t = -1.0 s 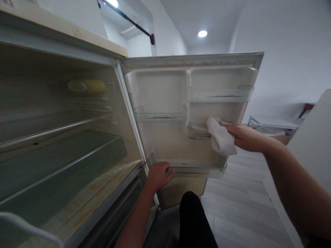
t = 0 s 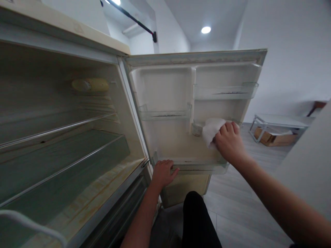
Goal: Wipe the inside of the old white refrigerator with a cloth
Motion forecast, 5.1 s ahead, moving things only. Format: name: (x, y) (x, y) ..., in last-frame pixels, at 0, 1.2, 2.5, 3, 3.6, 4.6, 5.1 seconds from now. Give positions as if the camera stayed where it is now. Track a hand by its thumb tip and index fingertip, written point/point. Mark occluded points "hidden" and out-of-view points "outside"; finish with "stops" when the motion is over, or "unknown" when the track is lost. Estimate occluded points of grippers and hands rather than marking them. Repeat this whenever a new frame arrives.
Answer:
white cloth: (212, 131) (193, 127) (191, 128) (228, 123) (159, 140) (165, 128) (173, 146)
right hand: (216, 135)/(215, 128) (190, 141)/(184, 129) (199, 129)/(195, 119) (231, 128)/(236, 114) (163, 143)/(157, 130) (164, 136)/(171, 129) (176, 147)/(169, 142)

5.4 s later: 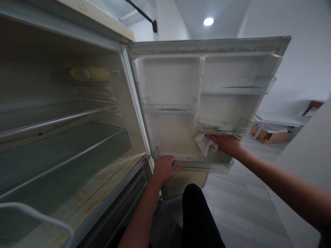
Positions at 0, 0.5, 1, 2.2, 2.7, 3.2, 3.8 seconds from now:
white cloth: (205, 143) (190, 144) (171, 145) (174, 146) (181, 159) (178, 157) (173, 155)
left hand: (178, 165)/(173, 166) (182, 162)/(177, 163) (181, 162)/(176, 162) (181, 163)/(177, 162) (181, 164)/(176, 160) (182, 163)/(176, 162) (156, 170)/(155, 163)
right hand: (215, 141)/(204, 135) (196, 147)/(187, 142) (175, 151)/(166, 150) (173, 156)/(167, 156) (188, 160)/(176, 160) unknown

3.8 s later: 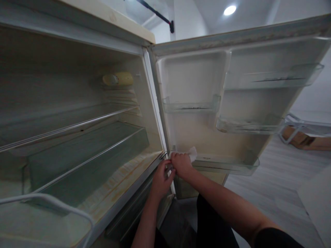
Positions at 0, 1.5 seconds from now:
white cloth: (189, 155) (204, 157)
white refrigerator door with clear shelves: (223, 105) (217, 100)
left hand: (173, 169)/(172, 162) (181, 165)/(182, 153)
right hand: (175, 162)/(175, 159) (187, 164)/(188, 157)

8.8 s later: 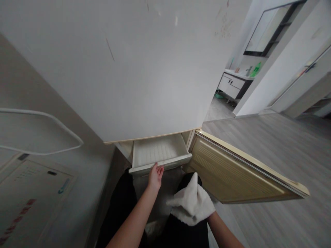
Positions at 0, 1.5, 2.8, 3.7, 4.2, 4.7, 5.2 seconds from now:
white cloth: (192, 203) (157, 158) (151, 153) (164, 157) (156, 154) (167, 155) (154, 155)
white plastic drawer: (160, 153) (164, 158) (165, 158) (163, 159) (165, 157) stops
left hand: (157, 165)/(158, 166) (146, 172)/(144, 169) (143, 172)/(145, 172) (143, 171)/(146, 171) (142, 172)/(145, 172) (142, 172)/(145, 172) (143, 171)/(144, 168)
right hand: (193, 196)/(193, 187) (147, 163)/(147, 157) (139, 163)/(140, 154) (161, 156)/(166, 145) (144, 170)/(142, 156) (166, 164)/(170, 145) (144, 173)/(143, 156)

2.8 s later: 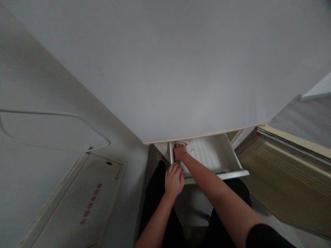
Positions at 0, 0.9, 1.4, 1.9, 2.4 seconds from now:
white cloth: (186, 148) (200, 154) (191, 150) (203, 152) (189, 151)
right hand: (175, 158)/(175, 149) (197, 153)/(202, 140) (180, 166)/(177, 151) (203, 162)/(206, 140) (180, 169)/(177, 151)

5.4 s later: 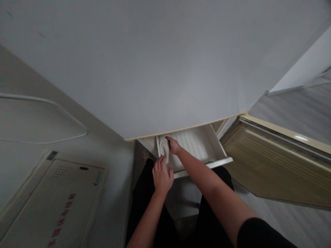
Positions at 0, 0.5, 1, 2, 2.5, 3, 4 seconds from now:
white cloth: (164, 147) (172, 156) (182, 168) (213, 138) (213, 146) (212, 155) (177, 165)
white plastic drawer: (192, 149) (192, 149) (190, 149) (186, 149) (184, 151) (185, 148) (189, 147)

